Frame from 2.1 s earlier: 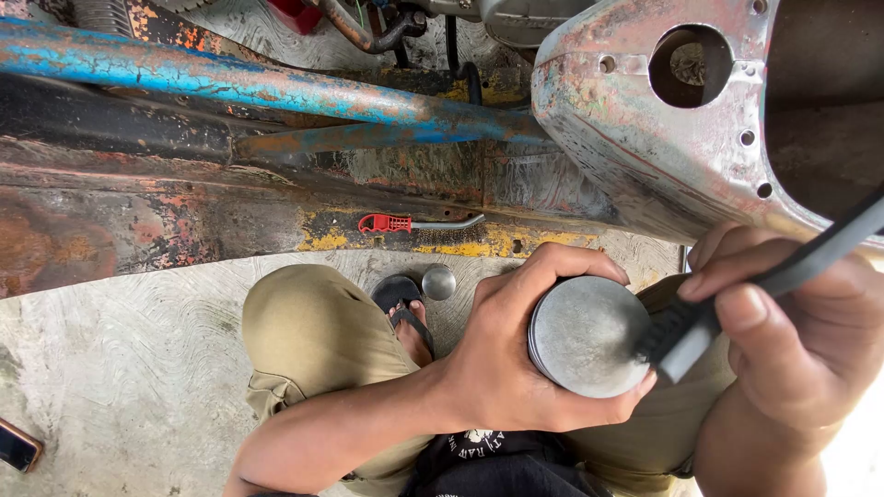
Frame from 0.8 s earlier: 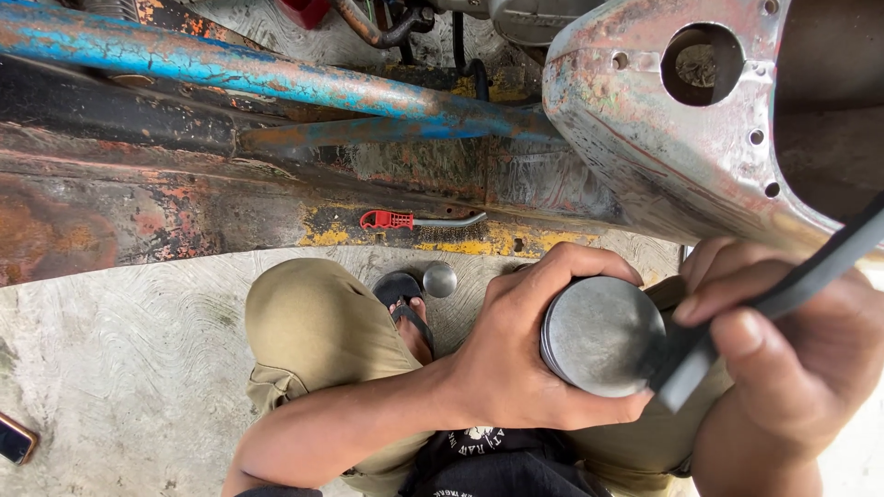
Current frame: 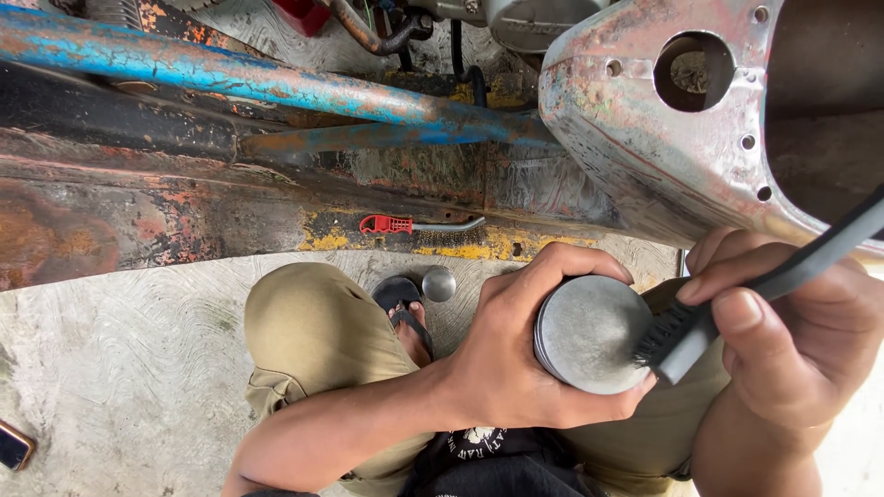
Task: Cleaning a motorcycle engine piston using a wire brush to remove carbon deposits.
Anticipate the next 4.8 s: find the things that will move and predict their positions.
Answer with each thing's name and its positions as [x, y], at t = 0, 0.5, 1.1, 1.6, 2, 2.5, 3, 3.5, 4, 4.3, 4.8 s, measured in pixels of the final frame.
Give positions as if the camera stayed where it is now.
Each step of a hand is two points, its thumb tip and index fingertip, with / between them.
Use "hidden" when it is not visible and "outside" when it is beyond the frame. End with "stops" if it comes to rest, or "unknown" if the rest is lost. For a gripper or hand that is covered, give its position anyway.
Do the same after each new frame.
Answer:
round silver engine piston: [594, 334] [597, 333] [592, 332] [597, 336] [599, 336] [593, 331] [597, 335] [597, 334] [594, 333] [596, 335] [607, 349]
dark gray long-handled brush: [773, 284] [760, 326] [773, 284] [757, 325] [759, 313] [768, 266] [763, 294] [757, 294] [770, 267] [772, 267] [763, 276]
left hand: [647, 382]/[617, 277] [634, 389]/[621, 273] [644, 379]/[617, 274] [616, 390]/[623, 276] [639, 395]/[624, 274] [649, 377]/[617, 274] [632, 405]/[621, 278] [633, 402]/[620, 277] [647, 379]/[621, 277] [647, 383]/[621, 280] [638, 405]/[640, 295]
right hand: [739, 300]/[693, 291] [697, 379]/[664, 343] [733, 307]/[690, 295] [696, 375]/[660, 342] [705, 354]/[667, 331] [733, 289]/[689, 282] [710, 337]/[667, 324] [706, 332]/[666, 316] [722, 293]/[678, 288] [724, 296]/[680, 289] [693, 330]/[651, 320]

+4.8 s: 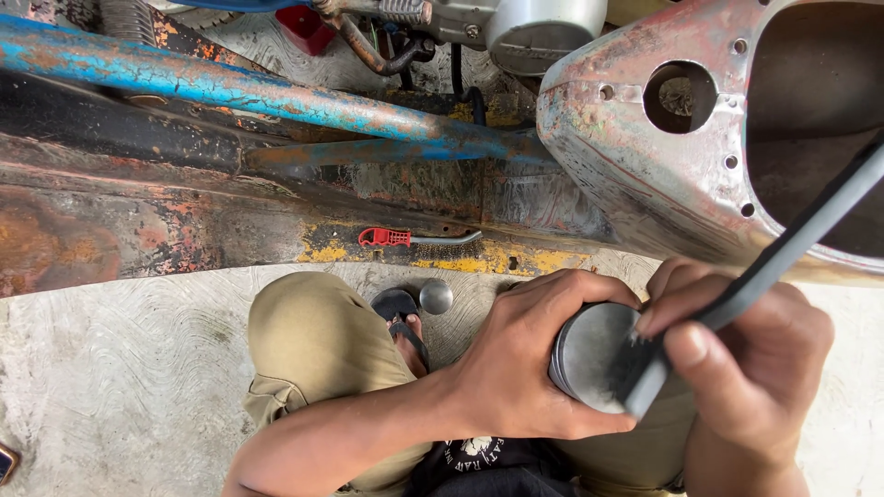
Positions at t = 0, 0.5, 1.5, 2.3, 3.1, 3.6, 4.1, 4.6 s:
round silver engine piston: [604, 358] [611, 365] stops
dark gray long-handled brush: [749, 289] [749, 279] [749, 284] [743, 304] [737, 299] [730, 316] [733, 311] [729, 326]
left hand: [633, 412]/[635, 305] [634, 404]/[635, 312] [637, 386]/[629, 325] [633, 379]/[636, 321] [636, 384]/[632, 322] [628, 380]/[637, 317] [631, 388]/[629, 325] [633, 387]/[637, 319]
right hand: [685, 338]/[645, 330] [686, 311]/[654, 310] [684, 310]/[656, 310] [658, 347]/[635, 330] [681, 313]/[658, 305] [654, 354]/[634, 332] [675, 327]/[653, 311] [657, 349]/[642, 327]

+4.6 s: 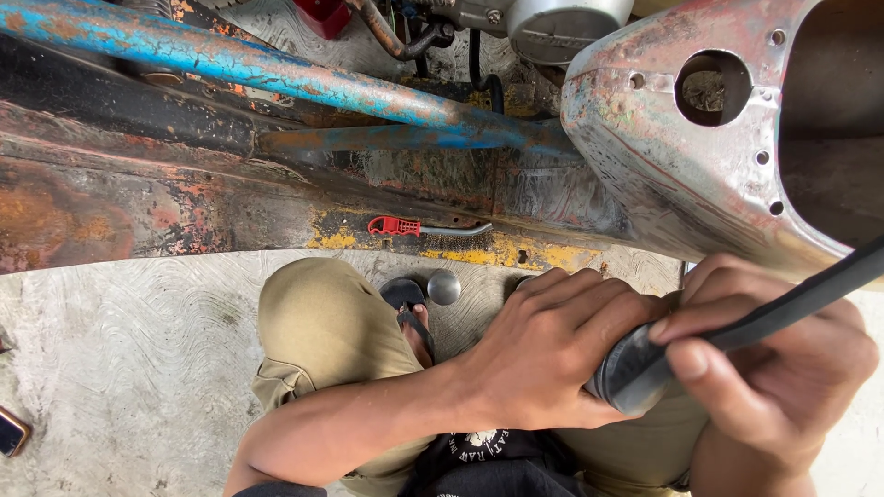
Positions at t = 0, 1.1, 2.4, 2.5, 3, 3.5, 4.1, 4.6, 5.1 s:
round silver engine piston: [628, 367] [630, 363] [599, 312] [604, 318] [602, 323] [605, 319] [602, 322] [608, 344] [614, 353]
dark gray long-handled brush: [756, 326] [755, 344] [763, 348] [770, 352] [779, 325] [766, 354] [775, 344] [799, 303] [793, 331]
left hand: [649, 385]/[657, 316] [622, 382]/[641, 318] [637, 359]/[617, 258] [646, 370]/[620, 262] [647, 376]/[622, 265] [647, 375]/[624, 264] [650, 384]/[623, 268] [663, 394]/[640, 286] [663, 409]/[646, 292]
right hand: [679, 347]/[662, 325] [664, 377]/[650, 346] [706, 360]/[686, 326] [718, 365]/[690, 326] [756, 336]/[710, 313] [714, 375]/[677, 334] [734, 360]/[690, 331] [776, 318]/[720, 311] [769, 358]/[708, 343]

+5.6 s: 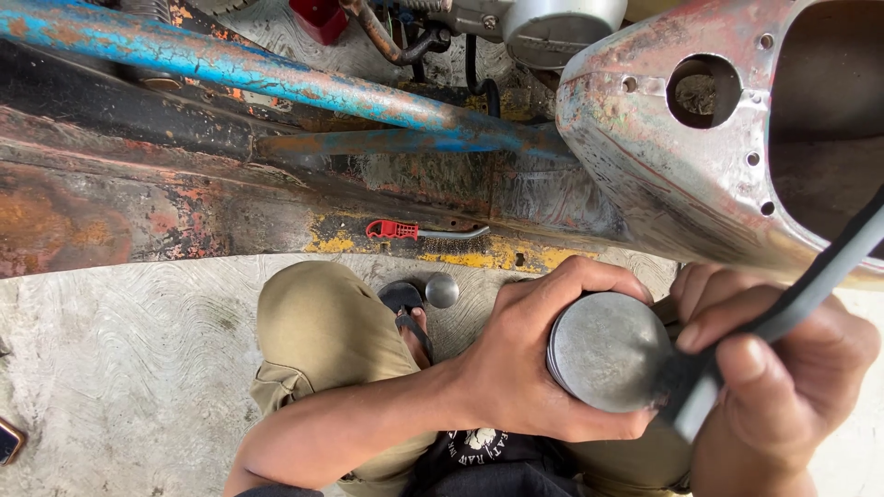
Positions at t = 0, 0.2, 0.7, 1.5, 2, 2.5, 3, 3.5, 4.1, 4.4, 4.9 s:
round silver engine piston: [609, 351] [608, 351] [619, 369] [616, 365] [615, 366] [616, 362] [610, 354] stops
dark gray long-handled brush: [780, 319] [784, 309] [776, 343] [785, 322] [785, 311] [772, 353] [784, 305] [767, 348] [762, 347] [763, 344] [779, 310]
left hand: [652, 406]/[640, 295] [658, 399]/[639, 295] [657, 428]/[648, 315] [660, 421]/[649, 313] [659, 418]/[650, 309] [649, 423]/[647, 306] [656, 402]/[640, 298] [645, 406]/[641, 292] [628, 397]/[633, 282] [631, 401]/[635, 287] [651, 396]/[637, 291]
right hand: [746, 350]/[690, 337] [759, 330]/[709, 319] [748, 379]/[693, 356] [749, 350]/[702, 338] [764, 326]/[713, 315] [727, 394]/[679, 367] [751, 323]/[705, 316] [716, 385]/[676, 352] [708, 385]/[671, 352] [707, 385]/[671, 352] [755, 323]/[707, 316]

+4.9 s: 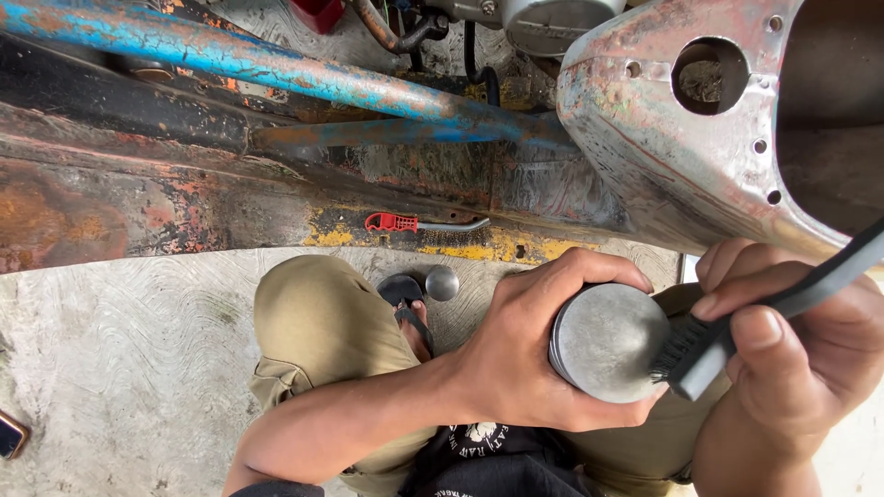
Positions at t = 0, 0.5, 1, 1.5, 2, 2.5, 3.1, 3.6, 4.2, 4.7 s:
round silver engine piston: [610, 342] [613, 339] [609, 337] [615, 339] [614, 339] [617, 338] [622, 351] [631, 376] stops
dark gray long-handled brush: [786, 302] [770, 346] [784, 303] [760, 367] [768, 338] [764, 345] [758, 331] [759, 340] [762, 344] [765, 334]
left hand: [655, 391]/[641, 284] [646, 393]/[643, 280] [653, 392]/[637, 279] [641, 388]/[641, 281] [630, 399]/[641, 285] [637, 389]/[642, 287] [648, 382]/[648, 300] [635, 385]/[655, 321] [649, 379]/[659, 330] [637, 382]/[655, 324]
right hand: [761, 317]/[712, 309] [714, 383]/[678, 349] [753, 323]/[706, 312] [696, 403]/[664, 361] [715, 360]/[674, 324] [698, 367]/[665, 320] [686, 360]/[658, 323] [687, 374]/[657, 336] [692, 372]/[663, 333] [703, 351]/[676, 322]

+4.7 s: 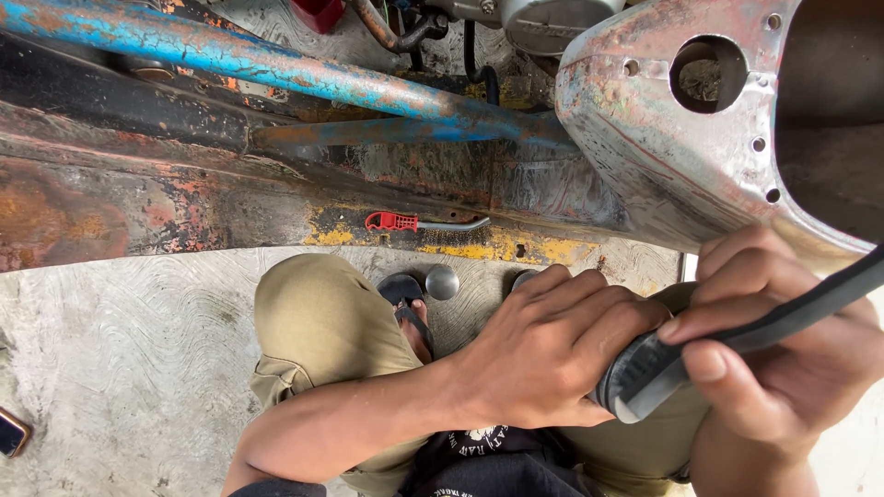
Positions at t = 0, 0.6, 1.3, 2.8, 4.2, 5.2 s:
round silver engine piston: [633, 376] [629, 370] [631, 372] [626, 363] [627, 359] [615, 342]
dark gray long-handled brush: [760, 333] [754, 344] [760, 332] [760, 323] [743, 370] [756, 342]
left hand: [634, 381]/[651, 323] [647, 375]/[653, 322] [641, 373]/[651, 319] [634, 371]/[646, 314] [627, 367]/[648, 309] [621, 381]/[639, 292]
right hand: [699, 350]/[672, 321] [688, 368]/[660, 328] [693, 350]/[666, 319] [698, 339]/[668, 313] [648, 392]/[636, 358] [692, 365]/[663, 322]

